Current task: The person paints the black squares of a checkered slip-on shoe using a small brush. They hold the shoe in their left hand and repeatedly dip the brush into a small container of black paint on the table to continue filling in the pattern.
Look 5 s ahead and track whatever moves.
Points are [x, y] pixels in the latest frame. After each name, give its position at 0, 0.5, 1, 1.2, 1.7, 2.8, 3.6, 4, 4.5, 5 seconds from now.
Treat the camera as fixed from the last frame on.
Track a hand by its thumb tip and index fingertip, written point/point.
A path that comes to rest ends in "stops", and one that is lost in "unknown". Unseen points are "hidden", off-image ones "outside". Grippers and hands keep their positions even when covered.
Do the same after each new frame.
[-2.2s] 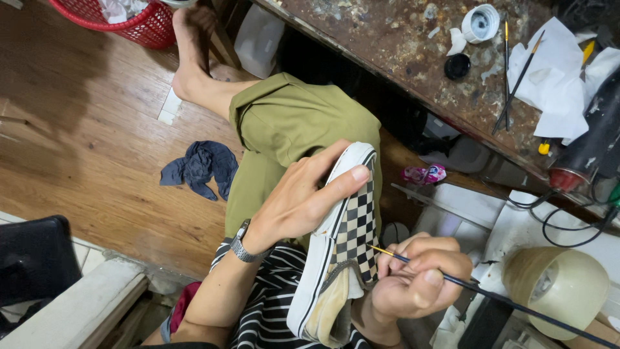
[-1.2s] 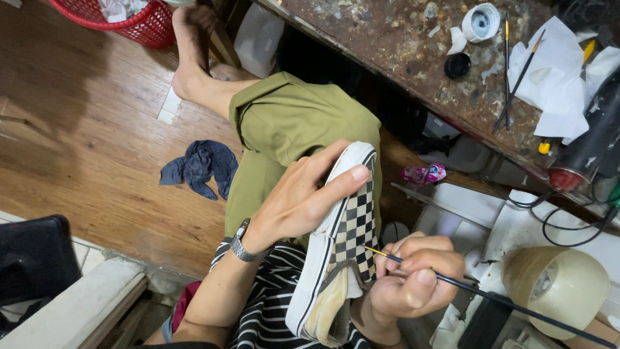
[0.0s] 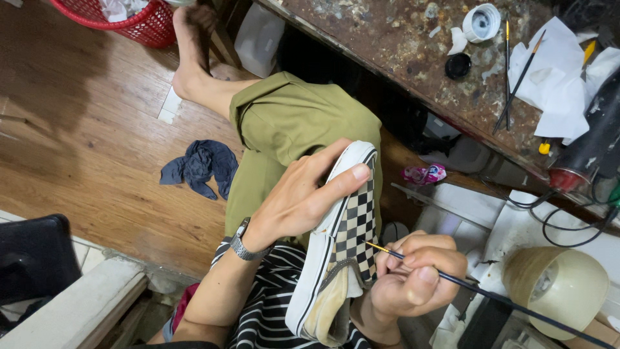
checkered slip-on shoe: [338, 246] [338, 246] [340, 246] [339, 249] [311, 210] [328, 163] [348, 132] [345, 132] [344, 127] [319, 132]
long thin dark blue paintbrush: [487, 294] [488, 294] [501, 298] [538, 287] [502, 251] [522, 106] [553, 66] [552, 66] [512, 123] [475, 236]
left hand: [365, 169]/[354, 173] [366, 169]/[356, 171] [362, 167]/[353, 173] [349, 155]/[338, 173] [198, 203]/[228, 125] [359, 231]/[260, 192] [375, 195]/[296, 178] [373, 196]/[294, 179] [371, 189]/[288, 168] [341, 211]/[337, 212]
right hand: [431, 264]/[414, 261] [433, 266]/[413, 264] [475, 284]/[448, 270] [525, 276]/[510, 263] [502, 245]/[506, 220] [504, 87]/[519, 62] [507, 58]/[495, 57] [507, 55]/[490, 57] [508, 120]/[493, 121] [433, 200]/[408, 191]

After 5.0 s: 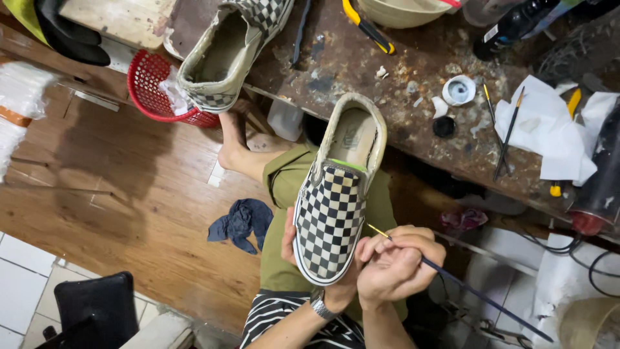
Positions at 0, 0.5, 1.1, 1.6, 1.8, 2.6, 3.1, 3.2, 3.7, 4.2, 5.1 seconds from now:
checkered slip-on shoe: [339, 189] [344, 185] [346, 182] [351, 180] [345, 181] [349, 179] stops
long thin dark blue paintbrush: [457, 281] [447, 270] [430, 257] [468, 262] [467, 265] [449, 258] [447, 259] stops
left hand: [367, 262]/[360, 263] [356, 236]/[301, 226] [329, 231]/[302, 226] [365, 259]/[302, 217] [359, 279]/[289, 212] [360, 268]/[303, 201] stops
right hand: [415, 249]/[398, 242] [403, 233]/[387, 232] [398, 229]/[386, 228] [451, 250]/[429, 243] [441, 246]/[419, 240] [406, 225]/[393, 226] stops

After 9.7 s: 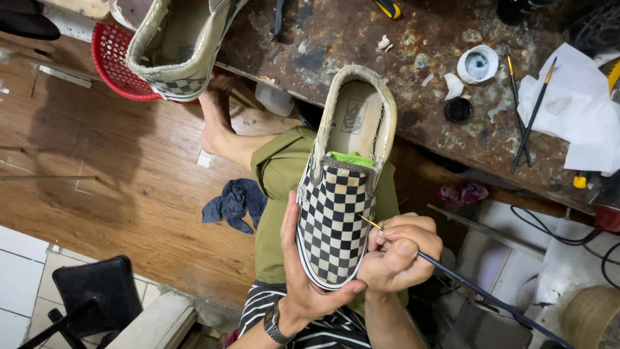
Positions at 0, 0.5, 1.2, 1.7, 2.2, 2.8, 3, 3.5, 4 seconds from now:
checkered slip-on shoe: [344, 180] [344, 180] [344, 180] [344, 180] [344, 180] [344, 180] [343, 180] [348, 177] [367, 169]
long thin dark blue paintbrush: [461, 280] [466, 279] [466, 278] [467, 278] [470, 277] [470, 277] [470, 277] [496, 267] [483, 246]
left hand: [360, 287]/[292, 207] [361, 287]/[292, 206] [361, 286]/[292, 207] [361, 287]/[292, 206] [361, 286]/[292, 206] [360, 286]/[293, 207] [360, 287]/[291, 206] [360, 296]/[287, 212] [388, 309]/[301, 230]
right hand: [410, 237]/[393, 234] [414, 239]/[394, 234] [414, 238]/[396, 233] [415, 237]/[395, 232] [419, 236]/[397, 231] [419, 235]/[398, 233] [421, 235]/[400, 232] [467, 242]/[441, 236] [471, 223]/[452, 210]

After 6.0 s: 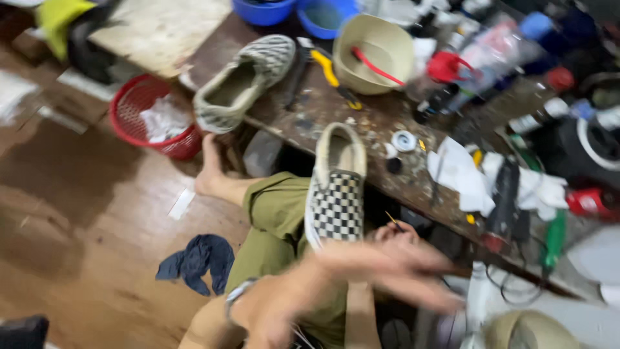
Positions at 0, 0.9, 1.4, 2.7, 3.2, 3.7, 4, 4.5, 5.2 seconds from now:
checkered slip-on shoe: [336, 192] [332, 198] [335, 198] [318, 199] stops
long thin dark blue paintbrush: [407, 234] [451, 178] [444, 174] [423, 242] [418, 238] [411, 234] [413, 227] [410, 227] [408, 227]
right hand: [413, 235]/[401, 227] [425, 171]/[438, 170] [417, 168]/[432, 165] [400, 229]/[380, 225] [380, 220]/[367, 222] [377, 218]/[361, 221] [375, 213]/[359, 219] [368, 213]/[356, 220] [367, 212]/[354, 219]

